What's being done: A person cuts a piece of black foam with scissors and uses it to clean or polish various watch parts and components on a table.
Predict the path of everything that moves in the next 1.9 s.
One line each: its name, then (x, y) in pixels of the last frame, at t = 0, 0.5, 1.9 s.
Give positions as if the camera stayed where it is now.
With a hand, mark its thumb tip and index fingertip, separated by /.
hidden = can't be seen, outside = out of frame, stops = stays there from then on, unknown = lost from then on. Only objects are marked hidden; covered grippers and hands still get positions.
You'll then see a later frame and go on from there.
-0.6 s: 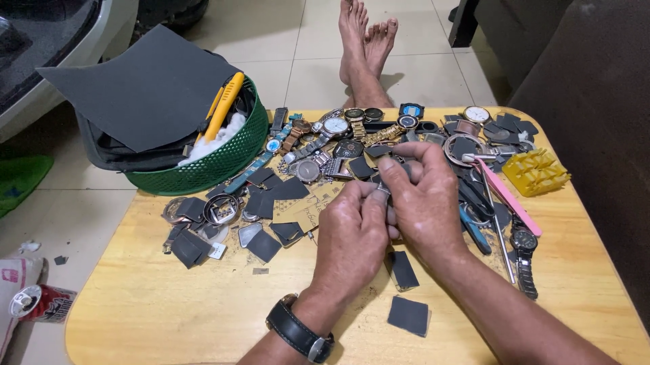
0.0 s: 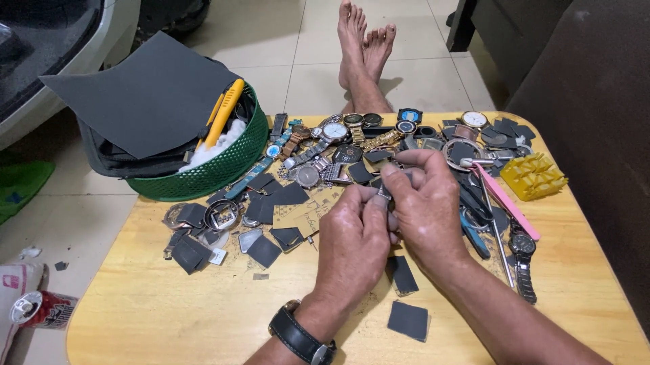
right hand: (387, 173)/(398, 158) (378, 185)/(393, 156) (386, 167)/(392, 160)

